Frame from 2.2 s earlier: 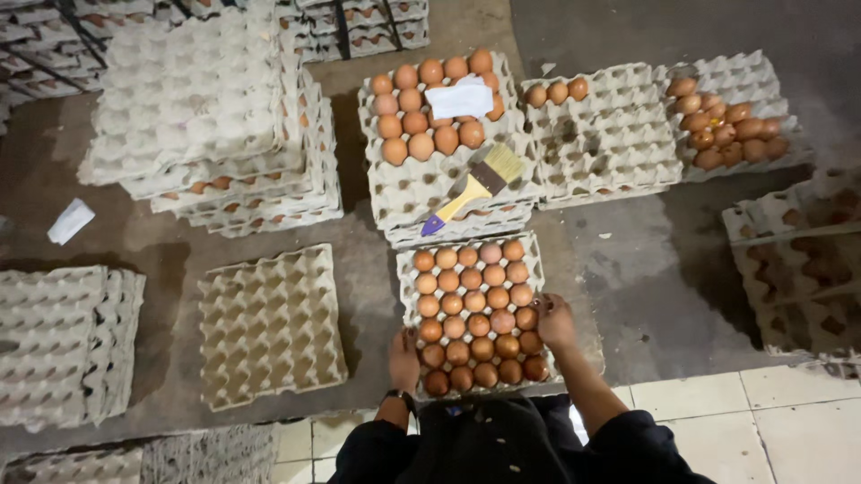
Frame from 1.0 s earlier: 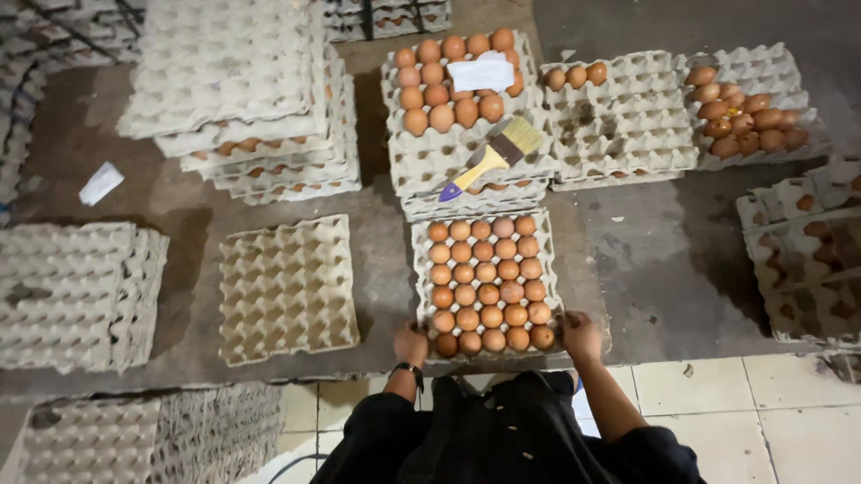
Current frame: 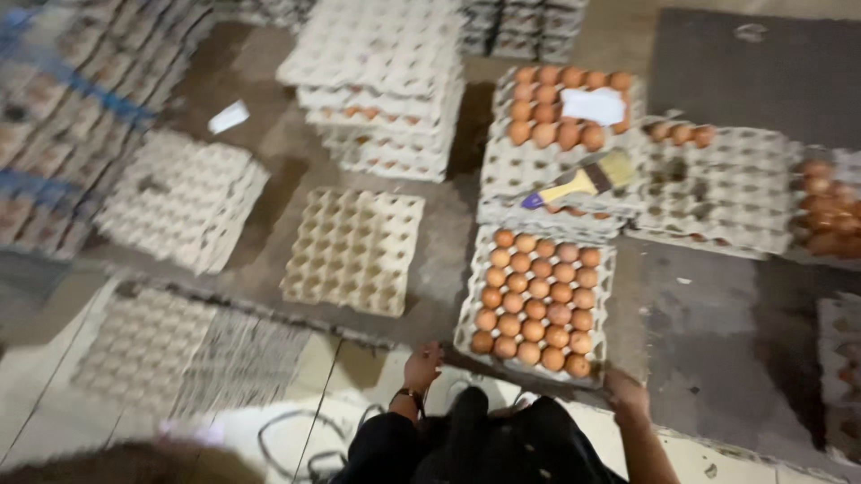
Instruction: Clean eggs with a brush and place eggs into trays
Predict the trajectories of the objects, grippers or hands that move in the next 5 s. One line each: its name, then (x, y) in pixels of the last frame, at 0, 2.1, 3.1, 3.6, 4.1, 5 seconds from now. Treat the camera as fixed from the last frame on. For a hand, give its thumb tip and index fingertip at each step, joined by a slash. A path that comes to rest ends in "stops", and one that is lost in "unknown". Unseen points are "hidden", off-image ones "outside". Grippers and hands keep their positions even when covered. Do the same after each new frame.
stained empty pulp egg tray: (172, 196) (172, 196) (130, 152) (94, 140) (279, 239) (312, 256)
left hand: (443, 348)/(442, 350) (63, 194)/(60, 179) (106, 211)/(122, 185) (75, 227)/(83, 204) (213, 293)/(227, 276) (214, 241)/(216, 233)
right hand: (600, 376)/(602, 383) (405, 266)/(405, 262) (418, 291)/(420, 285) (355, 282)/(356, 272) (308, 266)/(308, 262) (325, 284)/(326, 279)

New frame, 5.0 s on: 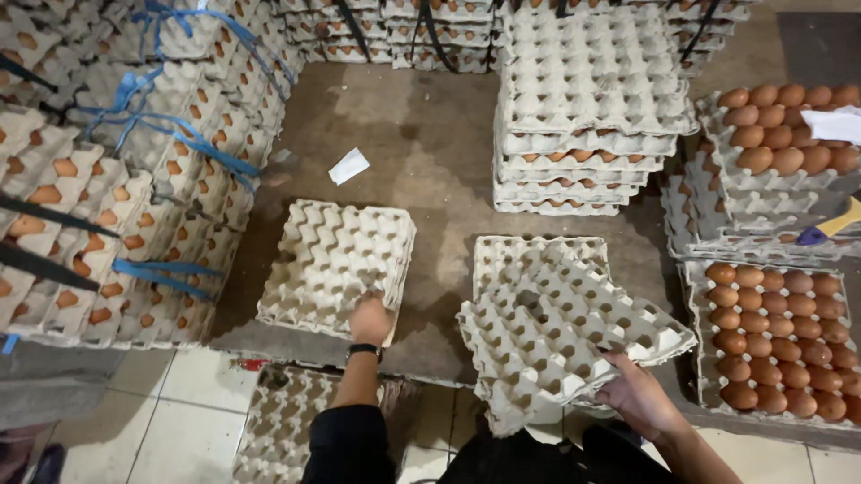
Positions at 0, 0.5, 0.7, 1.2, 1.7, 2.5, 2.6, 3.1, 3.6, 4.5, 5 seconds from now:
stained empty pulp egg tray: (565, 329) (567, 327) (568, 329) (559, 310) (558, 315) (556, 306) (562, 307) (571, 312) (549, 296) (533, 302) (537, 302)
empty beige pulp egg tray: (336, 266) (298, 243) (280, 229) (301, 262) (334, 282) stops
left hand: (389, 316)/(385, 305) (310, 298)/(311, 275) (276, 295)/(272, 275) (301, 333)/(305, 306) (393, 335)/(393, 326) (593, 337)/(599, 312) (598, 336)/(606, 315) (621, 341)/(617, 327) (544, 331)/(534, 331) (500, 338)/(511, 321) (536, 344)/(527, 329)
right hand: (606, 364)/(582, 353) (609, 358)/(589, 353) (609, 362)/(593, 357) (620, 356)/(608, 344) (596, 363)/(595, 338) (633, 333)/(627, 328) (632, 328)/(628, 326) (629, 337)/(630, 340) (595, 357)/(592, 354) (558, 324)/(564, 282) (548, 338)/(559, 291)

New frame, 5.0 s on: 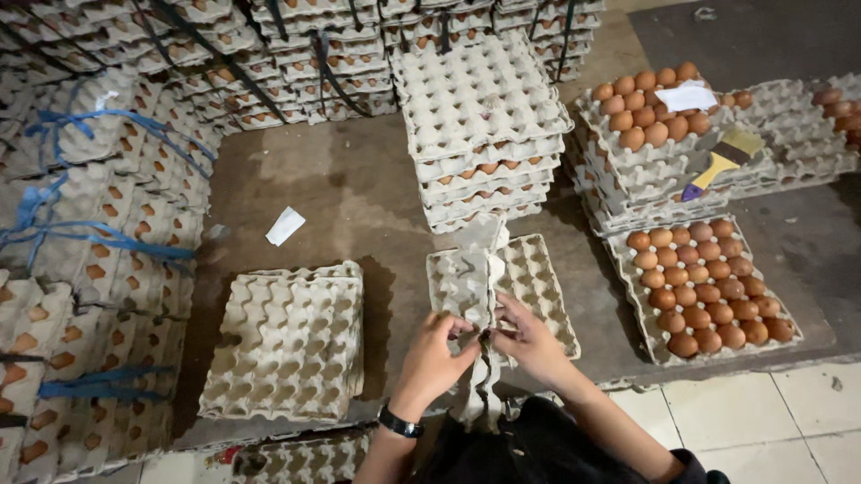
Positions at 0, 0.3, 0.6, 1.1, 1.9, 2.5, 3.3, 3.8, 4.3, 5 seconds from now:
stained empty pulp egg tray: (476, 312) (469, 315) (464, 323) (454, 329) (447, 327) (434, 326) (299, 336) (87, 477) outside (303, 338)
stained empty pulp egg tray: hidden hidden hidden hidden (466, 324) (460, 329) (557, 284) (502, 290) (302, 346) (330, 310)
left hand: (480, 351)/(470, 340) (479, 357)/(456, 312) (468, 361)/(464, 318) (455, 350)/(452, 317) (445, 323)/(442, 311) (452, 346)/(430, 302) (270, 389)/(239, 358) outside outside (245, 441)/(238, 405)
right hand: (493, 343)/(493, 297) (489, 344)/(493, 299) (486, 337)/(487, 302) (477, 350)/(474, 308) (471, 306)/(474, 287) (443, 332)/(447, 297) (614, 305)/(617, 288) (566, 325)/(566, 296) (378, 329)/(374, 312) (466, 322)/(453, 323)

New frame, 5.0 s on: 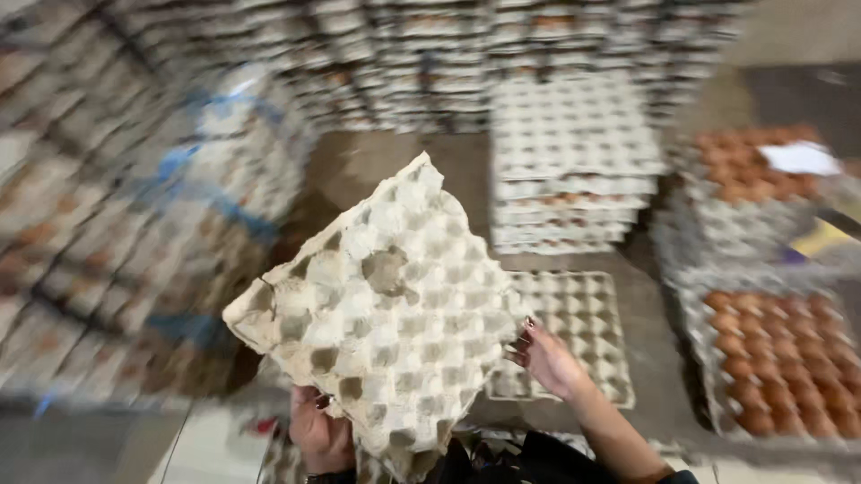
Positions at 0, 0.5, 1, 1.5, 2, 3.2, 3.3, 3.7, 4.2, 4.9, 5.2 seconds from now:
stained empty pulp egg tray: (383, 312) (643, 328) (796, 360) (822, 352) (808, 348) (822, 354) stops
left hand: (314, 394)/(312, 362) (548, 336)/(530, 291) (669, 364)/(649, 318) (689, 362)/(667, 327) (683, 362)/(669, 346) (676, 376)/(673, 382) (655, 377)/(654, 371) (577, 427)/(570, 426) outside (483, 434)/(473, 420) (498, 444)/(486, 436)
right hand: (528, 336)/(513, 335) (717, 441)/(723, 434) outside outside outside outside outside (817, 469)/(817, 442) (723, 436)/(713, 411) (747, 404)/(733, 391) (725, 404)/(710, 386)

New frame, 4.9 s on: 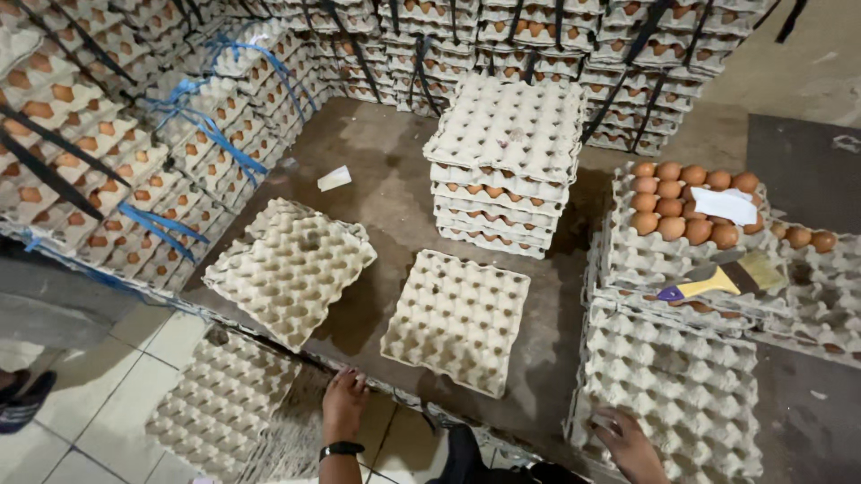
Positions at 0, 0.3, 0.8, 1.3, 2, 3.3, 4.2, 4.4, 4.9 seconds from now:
stained empty pulp egg tray: (291, 272) (291, 272) (291, 272) (291, 272) (234, 248) (115, 322) (259, 265) (275, 237) (345, 230)
empty beige pulp egg tray: hidden hidden hidden (183, 205) (183, 205) (237, 189) (490, 286) (530, 326) (644, 414)
left hand: (349, 382)/(351, 371) (356, 393)/(352, 385) (316, 445)/(314, 435) (279, 340)/(269, 347) (192, 278)/(203, 277) (126, 414)/(121, 389) (277, 294)/(277, 287) (314, 273)/(318, 257) (519, 357)/(526, 339)
right hand: (595, 429)/(594, 417) (579, 424)/(578, 408) (553, 409)/(557, 395) (448, 373)/(449, 364) (375, 338)/(375, 333) (353, 263)/(360, 253) (529, 402)/(541, 395) (546, 438)/(554, 431) outside

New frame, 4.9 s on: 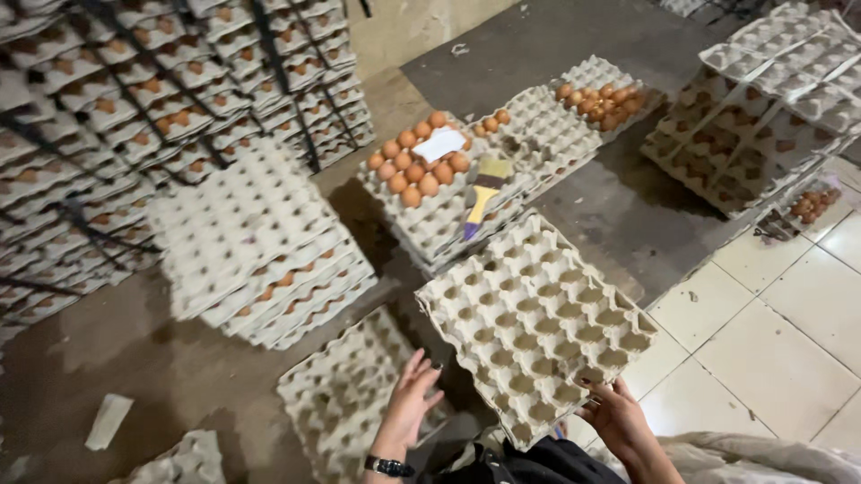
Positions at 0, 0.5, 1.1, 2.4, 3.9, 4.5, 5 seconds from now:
empty beige pulp egg tray: (535, 323) (552, 279) (557, 285) (528, 288) stops
stacked pulp trays with three eggs on top: (534, 134) (534, 134) (534, 134) (534, 134) (536, 126) (541, 123) (593, 178)
left hand: (435, 377)/(426, 357) (504, 343)/(475, 340) (483, 349)/(470, 346) (440, 411)/(434, 402) (494, 396)/(477, 399) (500, 368)/(483, 375) (511, 341)/(495, 343)
right hand: (588, 392)/(593, 377) (588, 351)/(590, 338) (612, 276)/(600, 276) (620, 335)/(623, 312) (557, 174)/(558, 177) (564, 179)/(567, 175) (629, 249)/(625, 241)

